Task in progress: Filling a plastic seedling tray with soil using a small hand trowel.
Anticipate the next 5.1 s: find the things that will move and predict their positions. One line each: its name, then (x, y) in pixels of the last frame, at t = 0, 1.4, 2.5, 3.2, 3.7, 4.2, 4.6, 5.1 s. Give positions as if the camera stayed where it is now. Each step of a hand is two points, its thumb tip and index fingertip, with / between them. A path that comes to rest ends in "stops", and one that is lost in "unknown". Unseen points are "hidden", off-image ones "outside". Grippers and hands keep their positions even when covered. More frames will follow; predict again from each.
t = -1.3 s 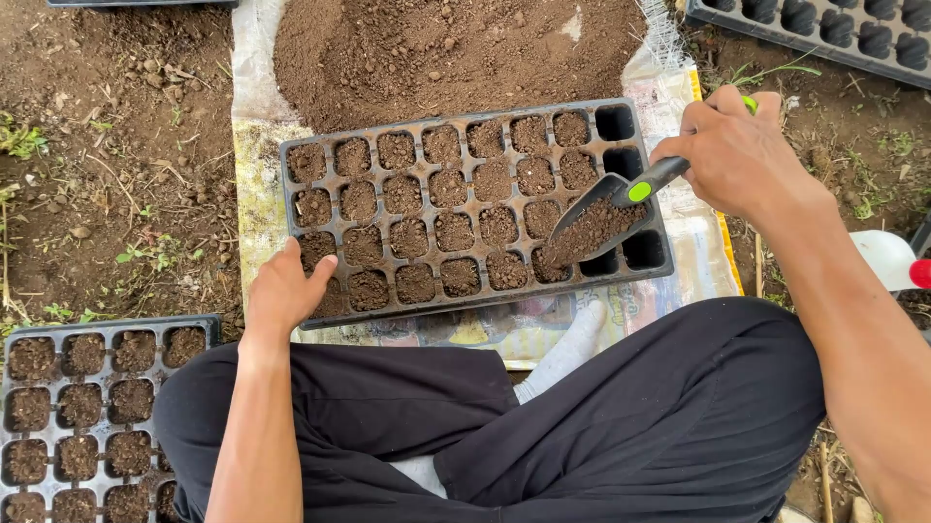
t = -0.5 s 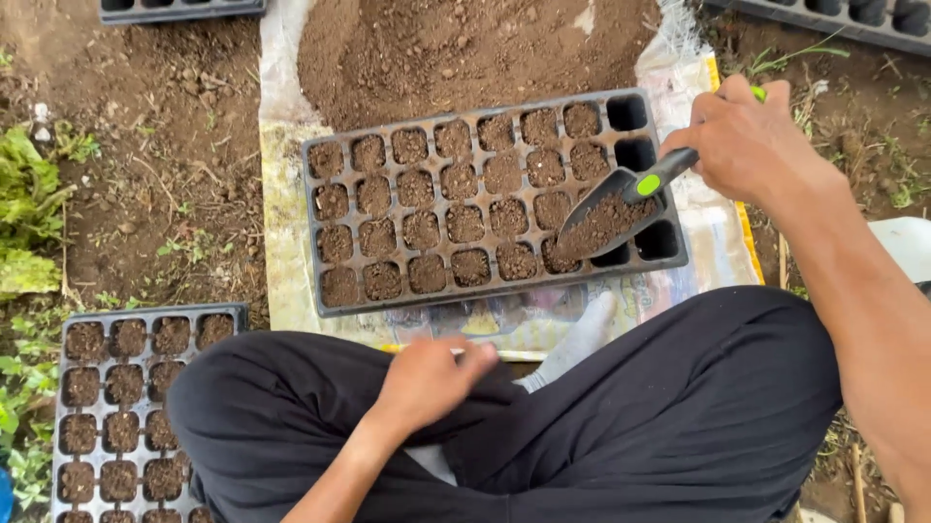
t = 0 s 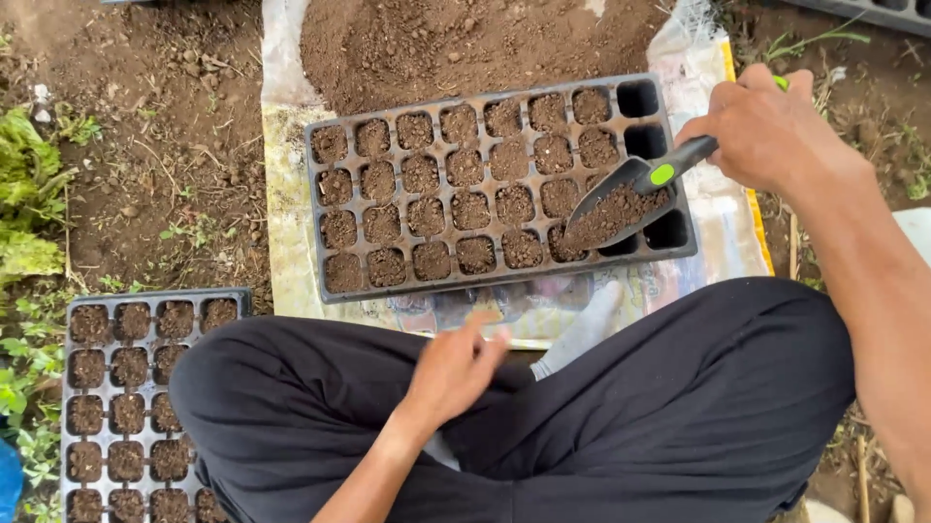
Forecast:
black hand trowel with green accents: (656, 177) (655, 169) (675, 183) (727, 179) (819, 57) (580, 10) outside outside
left hand: (500, 340)/(492, 324) (539, 357)/(492, 371) (405, 238)/(408, 228) (399, 233)/(394, 221) (398, 232)/(396, 223) (356, 215)/(319, 211) (379, 211)/(323, 199) (398, 219)/(325, 201)
right hand: (718, 145)/(695, 155) (732, 114)/(696, 124) (744, 177)/(721, 159) (837, 153)/(779, 162) (821, 160)/(866, 123) (602, 64)/(631, 55) (622, 6)/outside (513, 40)/(525, 25)

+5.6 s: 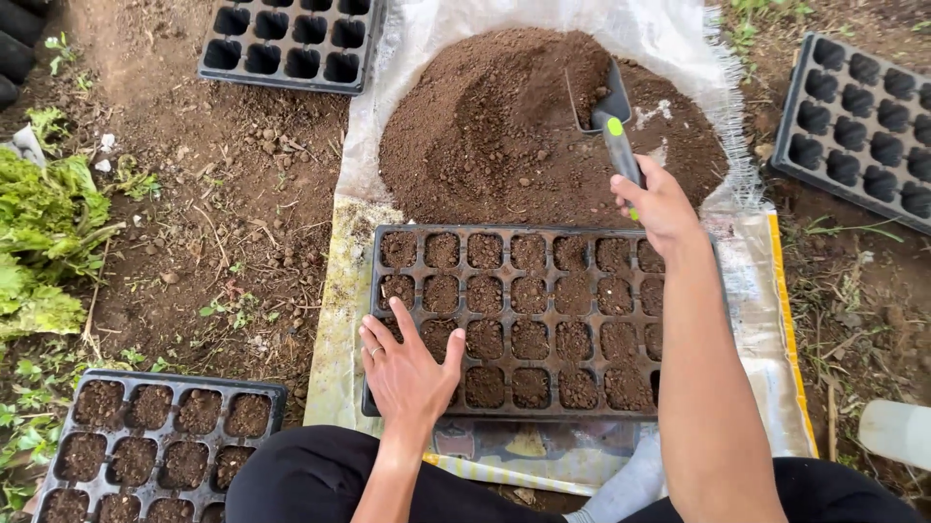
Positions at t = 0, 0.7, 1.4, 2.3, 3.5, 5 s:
black hand trowel with green accents: (612, 123) (756, 200) (797, 331) (795, 323) (800, 311) (823, 318)
left hand: (456, 333)/(389, 305) (440, 332)/(389, 312) (441, 335)/(395, 316) (446, 341)/(397, 319) stops
right hand: (615, 184)/(615, 160) (799, 271)/(791, 268) (850, 396)/(828, 370) (852, 379)/(844, 368) (860, 362)/(851, 336) (887, 381)/(883, 344)

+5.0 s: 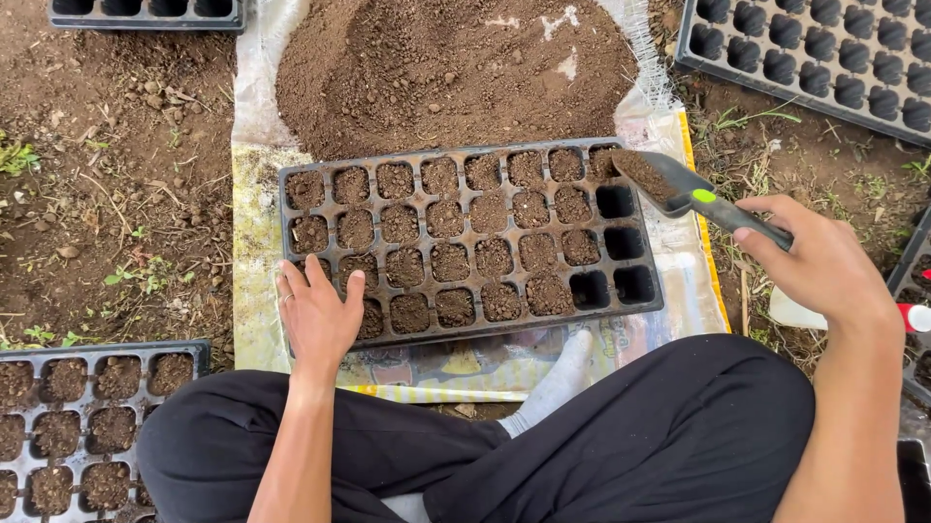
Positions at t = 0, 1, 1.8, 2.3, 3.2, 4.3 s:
black hand trowel with green accents: (697, 193) (683, 202) (686, 201) (709, 229) (675, 184) (619, 204)
right hand: (749, 240)/(747, 209) (733, 246)/(730, 219) (738, 251)/(735, 213) (783, 264)/(767, 230) (719, 228)/(720, 204) (675, 235)/(661, 210)

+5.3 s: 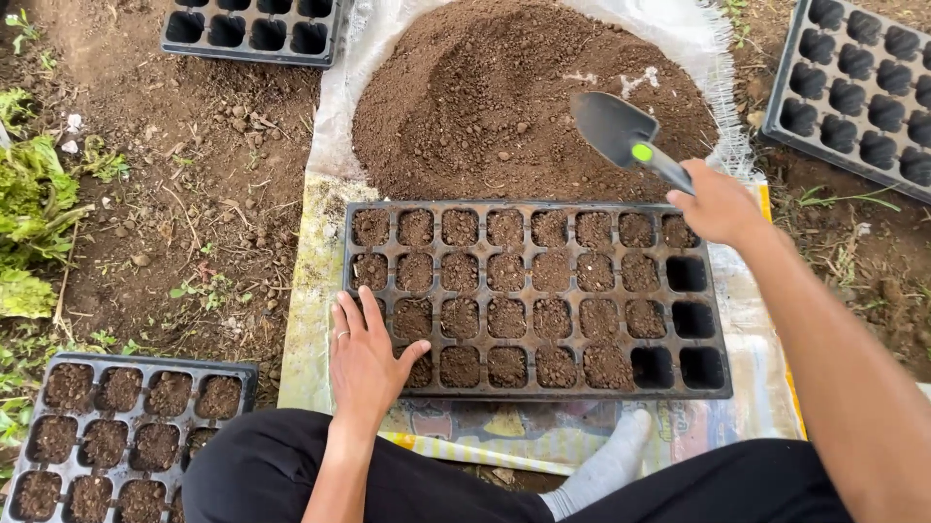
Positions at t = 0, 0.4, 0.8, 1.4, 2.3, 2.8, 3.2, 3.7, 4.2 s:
black hand trowel with green accents: (637, 148) (550, 135) (509, 152) (524, 156) (706, 166) (792, 329) (782, 335) (782, 323) (837, 295)
left hand: (425, 342)/(359, 291) (417, 337)/(367, 293) (413, 333)/(362, 294) (398, 326)/(361, 296) (396, 333)/(360, 306) (405, 331)/(359, 307) (408, 333)/(357, 308) (409, 334)/(358, 310) (418, 343)/(360, 303)
right hand: (678, 195)/(680, 185) (584, 177)/(587, 171) (541, 196)/(545, 191) (547, 204)/(557, 191) (746, 229)/(752, 234) (855, 391)/(855, 396) (850, 395)/(854, 398) (859, 368)/(866, 360) outside

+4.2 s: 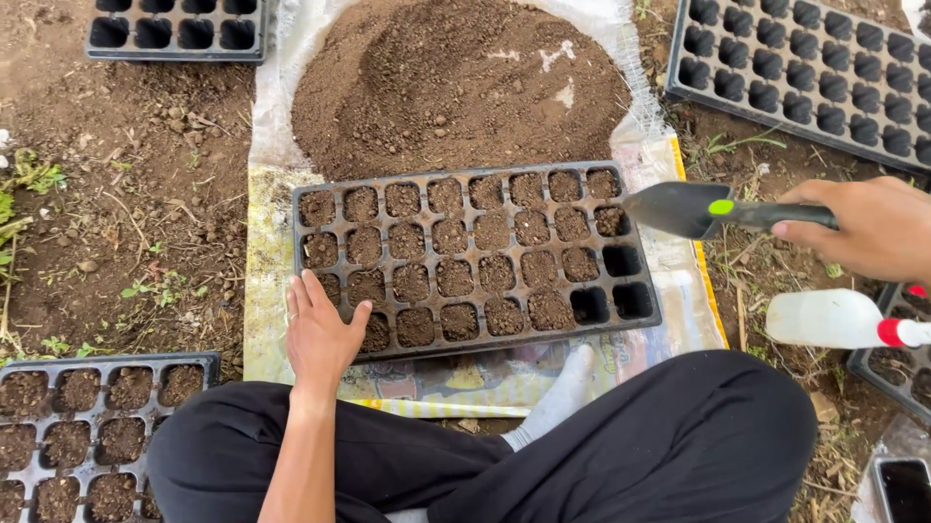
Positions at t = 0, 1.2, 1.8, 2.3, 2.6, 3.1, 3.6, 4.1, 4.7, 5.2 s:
black hand trowel with green accents: (714, 208) (437, 118) (439, 109) (527, 104) (633, 160) (689, 261) (679, 254) (689, 256) (702, 257) (703, 266)
left hand: (364, 307)/(304, 275) (371, 285)/(308, 261) (369, 288)/(308, 271) (363, 288)/(305, 276) (359, 292)/(303, 276) (364, 295)/(310, 274) (366, 298)/(312, 275) stops
right hand: (785, 232)/(791, 220) (456, 159)/(471, 143) (464, 145)/(476, 137) (572, 139)/(575, 122) (697, 200)/(674, 182) (760, 304)/(738, 289) (751, 290)/(734, 281) (762, 294)/(746, 293) (781, 302)/(759, 285) (780, 311)/(762, 287)

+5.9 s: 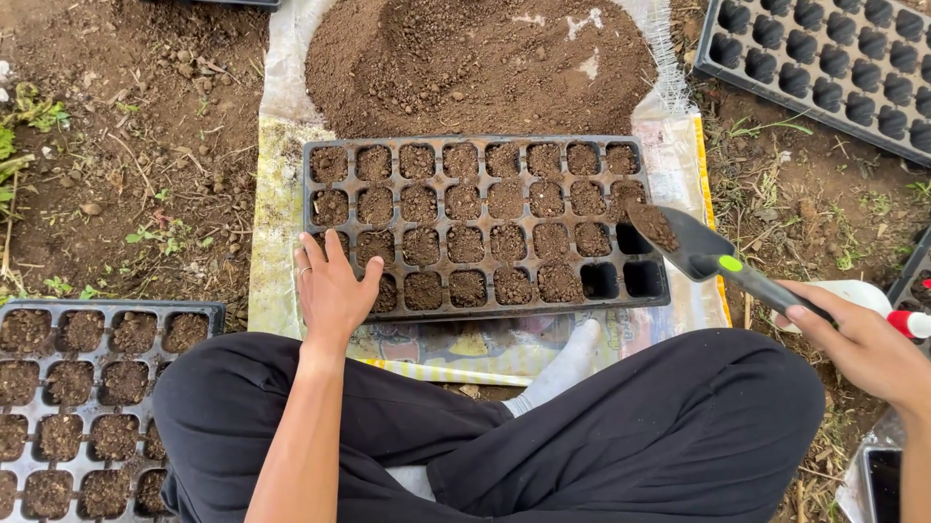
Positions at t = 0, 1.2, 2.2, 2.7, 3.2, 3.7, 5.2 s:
black hand trowel with green accents: (723, 260) (708, 187) (686, 226) (672, 129) (492, 81) (426, 89) (520, 122)
left hand: (375, 263)/(328, 234) (378, 262)/(336, 237) (376, 261)/(336, 236) (396, 301)/(339, 234) (398, 286)/(335, 225) (403, 293)/(341, 226) (408, 296)/(348, 230)
right hand: (796, 312)/(779, 280) (767, 239)/(762, 198) (745, 268)/(729, 230) (718, 182)/(712, 147) (513, 121)/(519, 95) (426, 132)/(445, 113) (547, 177)/(556, 164)

